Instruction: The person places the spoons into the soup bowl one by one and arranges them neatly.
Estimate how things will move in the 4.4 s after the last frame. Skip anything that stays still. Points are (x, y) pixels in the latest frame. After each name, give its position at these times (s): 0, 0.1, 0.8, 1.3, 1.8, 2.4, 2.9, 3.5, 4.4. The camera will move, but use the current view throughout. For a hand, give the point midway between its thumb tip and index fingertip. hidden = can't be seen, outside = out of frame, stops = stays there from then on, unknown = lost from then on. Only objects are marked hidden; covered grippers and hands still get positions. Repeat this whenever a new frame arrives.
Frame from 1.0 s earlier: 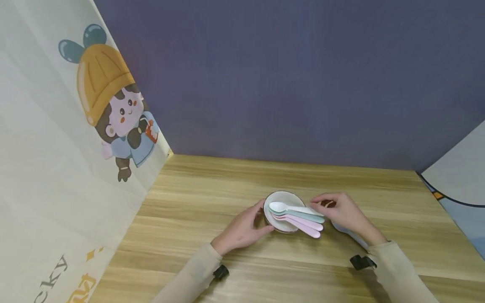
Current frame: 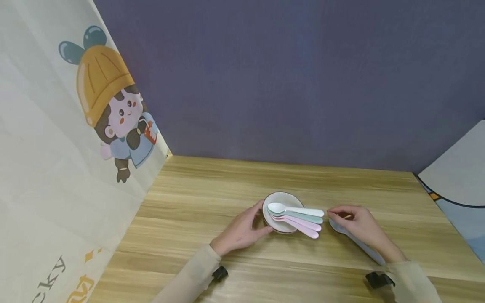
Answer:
right hand: (332, 215) (333, 216) (341, 226) (350, 231) (353, 238) (354, 240) (354, 241) (356, 249) (356, 238)

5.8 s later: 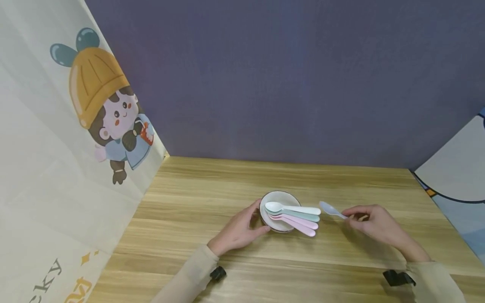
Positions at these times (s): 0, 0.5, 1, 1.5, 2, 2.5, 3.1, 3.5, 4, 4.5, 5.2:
lavender plastic spoon: (337, 213) (334, 212) (329, 207) (324, 204) (319, 203) (313, 201) (307, 199) (301, 199) (298, 200) (295, 202) (288, 207)
right hand: (349, 221) (344, 219) (339, 213) (333, 210) (329, 208) (323, 206) (316, 204) (310, 204) (305, 204) (303, 206) (296, 210)

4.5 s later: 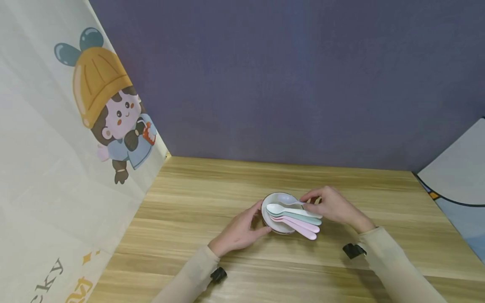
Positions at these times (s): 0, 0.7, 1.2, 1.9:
lavender plastic spoon: (296, 203) (290, 208) stops
right hand: (305, 207) (297, 211) (293, 212) (296, 208)

